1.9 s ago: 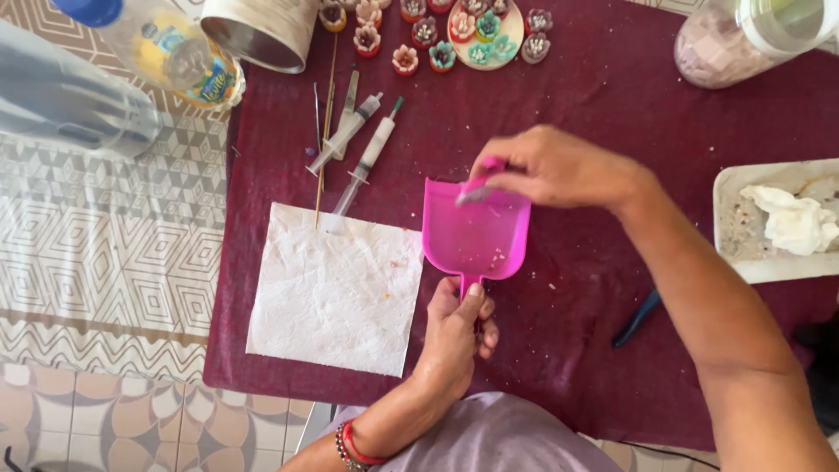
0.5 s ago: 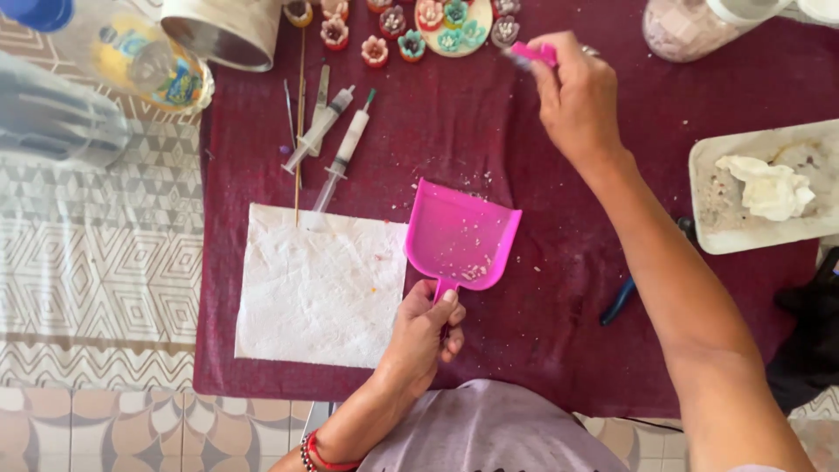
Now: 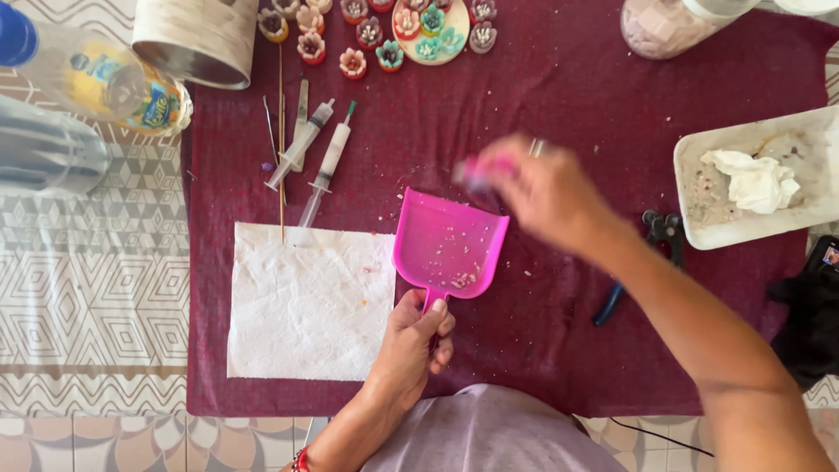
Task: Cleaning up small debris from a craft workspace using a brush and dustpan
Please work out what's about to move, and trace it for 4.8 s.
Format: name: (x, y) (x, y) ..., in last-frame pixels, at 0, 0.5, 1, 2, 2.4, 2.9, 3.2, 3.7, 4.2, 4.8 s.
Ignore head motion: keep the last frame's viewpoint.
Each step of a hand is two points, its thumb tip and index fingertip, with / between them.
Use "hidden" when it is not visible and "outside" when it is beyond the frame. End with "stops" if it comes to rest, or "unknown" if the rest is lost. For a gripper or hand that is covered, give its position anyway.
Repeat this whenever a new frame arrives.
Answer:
pink dustpan: (448, 245) (449, 245) (448, 241) (449, 242) (481, 264) (483, 262) (523, 250) (527, 249) (522, 251) (581, 243)
small pink brush: (482, 170) (486, 55) (477, 125) (466, 137) (586, 32) (528, 179) (709, 76) (564, 220) (549, 215) (743, 142)
left hand: (443, 298)/(438, 306) (442, 299)/(435, 305) (441, 296)/(437, 302) (440, 296)/(434, 303) (459, 315)/(457, 317) (467, 317)/(463, 319) (496, 302)/(493, 303) (507, 296)/(500, 298) (506, 299)/(501, 301) (546, 283)/(541, 283)
right hand: (485, 164)/(483, 156) (494, 49)/(487, 46) (483, 124)/(475, 119) (465, 138)/(463, 137) (587, 34)/(590, 31) (542, 185)/(541, 173) (707, 86)/(716, 81) (573, 219)/(580, 206) (564, 220)/(566, 208) (747, 148)/(753, 144)

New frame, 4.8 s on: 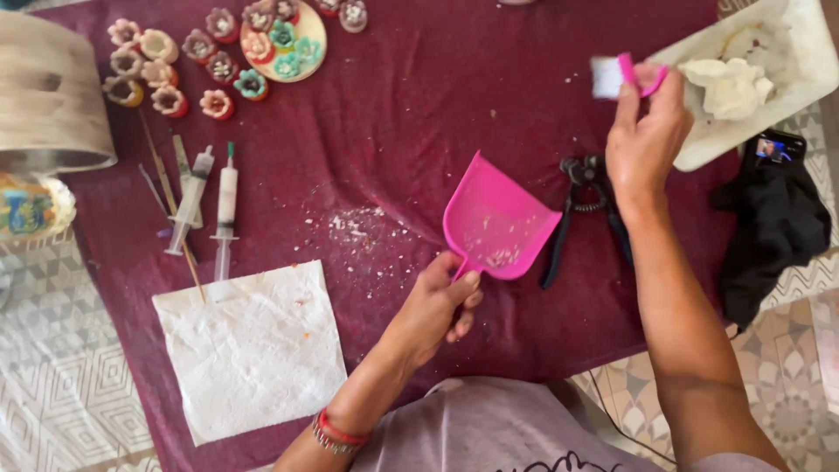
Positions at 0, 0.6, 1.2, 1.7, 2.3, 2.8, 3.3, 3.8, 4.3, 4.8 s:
pink dustpan: (498, 223) (504, 174) (477, 185) (467, 189) (437, 207) (424, 259) (370, 326) (370, 323) stops
small pink brush: (623, 76) (540, 130) (501, 178) (475, 137) (412, 9) (411, 109) (270, 216) (300, 243) (338, 265) (354, 267)
left hand: (475, 273)/(471, 274) (479, 216)/(477, 218) (463, 236)/(457, 240) (458, 244)/(460, 242) (444, 260)/(440, 267) (421, 321)/(418, 325) (376, 386)/(379, 381) (379, 380)/(381, 382) (379, 376)/(379, 381) (378, 376)/(382, 368)
right hand: (629, 80)/(631, 75) (557, 134)/(561, 121) (520, 168)/(519, 153) (486, 136)/(485, 123) (417, 13)/(422, 18) (413, 115)/(411, 104) (277, 213)/(270, 207) (313, 242)/(304, 236) (344, 262)/(339, 253) (365, 265)/(358, 256)

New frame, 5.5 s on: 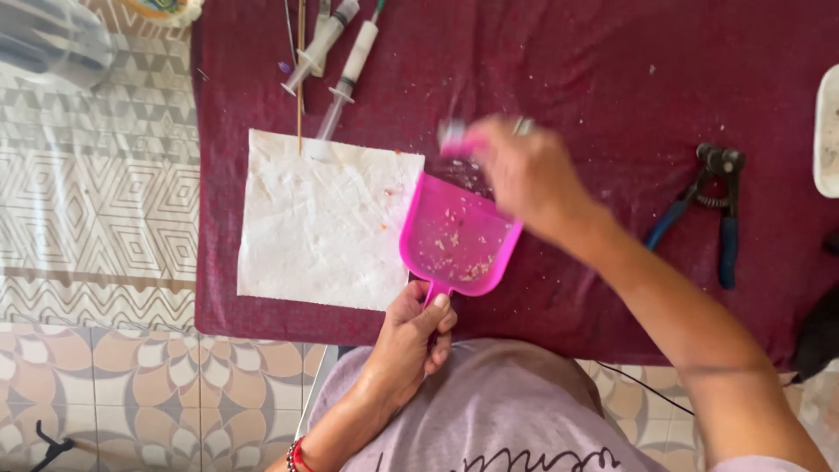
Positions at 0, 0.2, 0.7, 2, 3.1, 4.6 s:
pink dustpan: (458, 237) (459, 240) (461, 250) (470, 268) (459, 250) (454, 263)
small pink brush: (461, 140) (475, 156) (534, 129) (504, 230) (449, 195) (480, 223)
left hand: (446, 294)/(443, 298) (445, 296)/(442, 300) (441, 306)/(438, 305) (447, 317)/(439, 317) (442, 304)/(440, 304) (435, 319)/(437, 315)
right hand: (470, 144)/(465, 141) (489, 155)/(485, 144) (546, 136)/(544, 128) (526, 235)/(524, 215) (467, 198)/(457, 185) (507, 236)/(496, 219)

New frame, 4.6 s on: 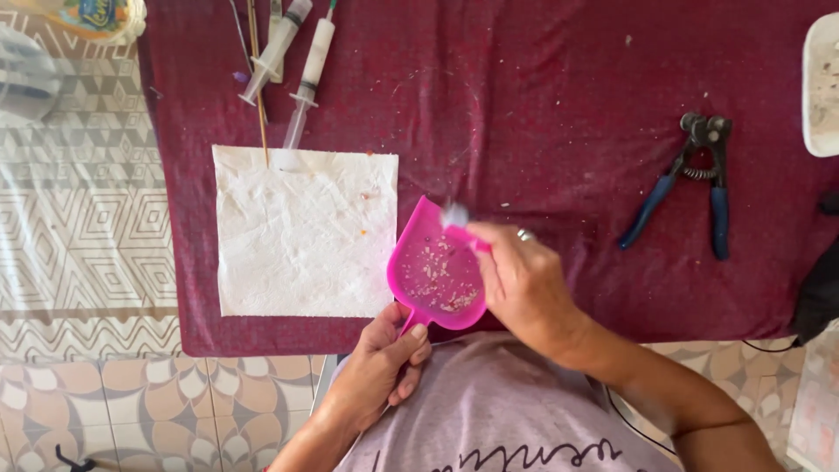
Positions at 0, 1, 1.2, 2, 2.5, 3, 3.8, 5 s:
pink dustpan: (439, 267) (436, 272) (440, 272) (431, 277) (498, 220) outside outside (420, 191)
small pink brush: (460, 228) (455, 256) (503, 145) (426, 113) (565, 140) outside outside (671, 105)
left hand: (425, 327)/(428, 323) (425, 332)/(428, 325) (419, 336)/(423, 327) (412, 337)/(413, 332) (466, 290)/(462, 287) (772, 90)/(773, 90) (786, 78)/(783, 81) (430, 267)/(419, 277)
right hand: (489, 238)/(476, 223) (476, 259)/(470, 241) (515, 155)/(509, 146) (443, 121)/(437, 110) (581, 150)/(583, 134) outside outside (657, 140)/(682, 133)

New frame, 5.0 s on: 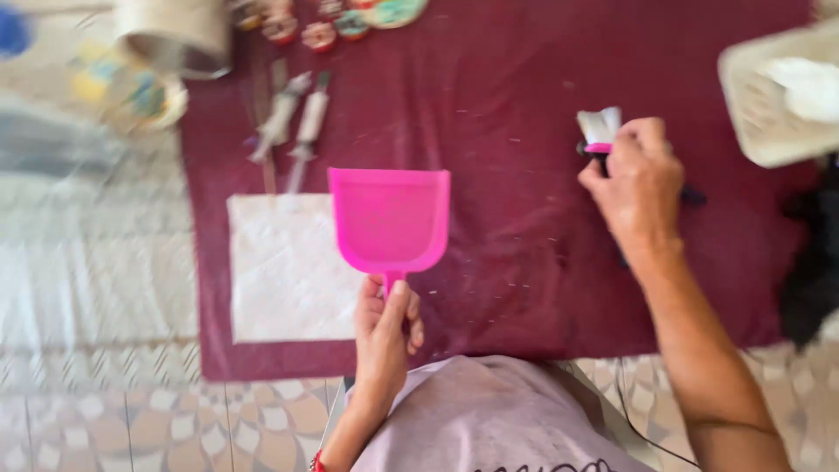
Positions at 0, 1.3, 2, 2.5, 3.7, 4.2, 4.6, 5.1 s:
pink dustpan: (389, 219) (208, 272) (233, 250) (217, 256) (278, 265) (201, 286) (349, 275) (337, 246)
small pink brush: (599, 134) hidden hidden hidden (330, 113) (313, 103) (302, 97) (271, 138)
white paper towel: (291, 269) (291, 269) (328, 278) (335, 280) (228, 155) (147, 261) (210, 263) (210, 263)
blue-handled nippers: (642, 184) (518, 63) stops
syringe with green tip: (309, 126) (288, 123) (253, 99) stops
clear plastic syringe: (278, 118) (270, 115) (237, 89) stops
thin wooden skewer: (264, 131) (249, 123) (221, 135) stops
left hand: (402, 284)/(394, 293) (273, 310)/(265, 328) (296, 295)/(287, 315) (293, 301)/(282, 319) (345, 325)/(328, 343) (297, 335)/(287, 357) (349, 330)/(351, 346) (349, 298)/(352, 306)
right hand: (594, 163)/(613, 156) (312, 134)/(285, 141) (297, 208)/(306, 195) (252, 226)/(265, 214) (277, 120)/(299, 121) (208, 237)/(228, 234) (297, 108)/(296, 100) (276, 161)/(277, 150)

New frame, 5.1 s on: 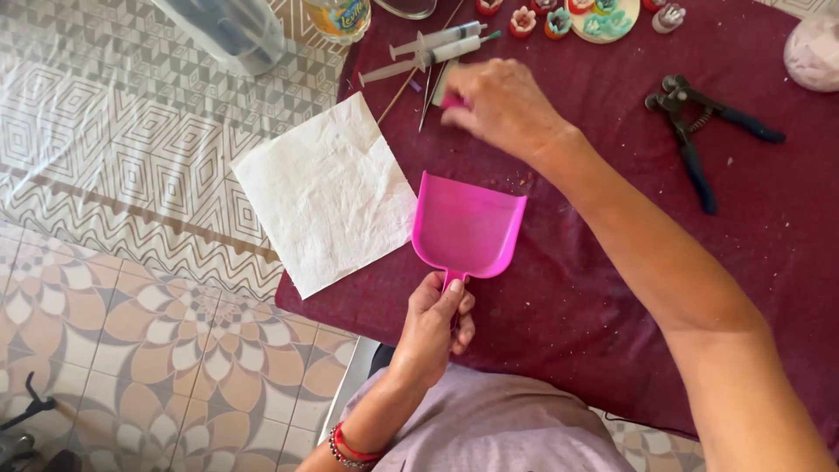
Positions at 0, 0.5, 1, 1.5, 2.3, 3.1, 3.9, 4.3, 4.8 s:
pink dustpan: (467, 227) (467, 228) (466, 230) (475, 242) (477, 254) (477, 273) stops
small pink brush: (452, 100) (461, 101) (450, 112) (477, 108) (503, 213) (538, 155) (500, 175) (481, 185) (525, 79)
left hand: (460, 280)/(458, 289) (458, 281)/(455, 288) (458, 284)/(455, 290) (458, 292)/(457, 300) (455, 300)/(453, 306) (457, 325)/(454, 331) (461, 329)/(460, 331) (460, 329)/(470, 335) (463, 325)/(472, 335)
right hand: (445, 123)/(452, 113) (451, 115)/(454, 111) (441, 135)/(437, 133) (467, 126)/(471, 120) (496, 216)/(491, 207) (534, 168)/(523, 163) (492, 178)/(487, 174) (481, 194)/(481, 199) (517, 73)/(514, 76)

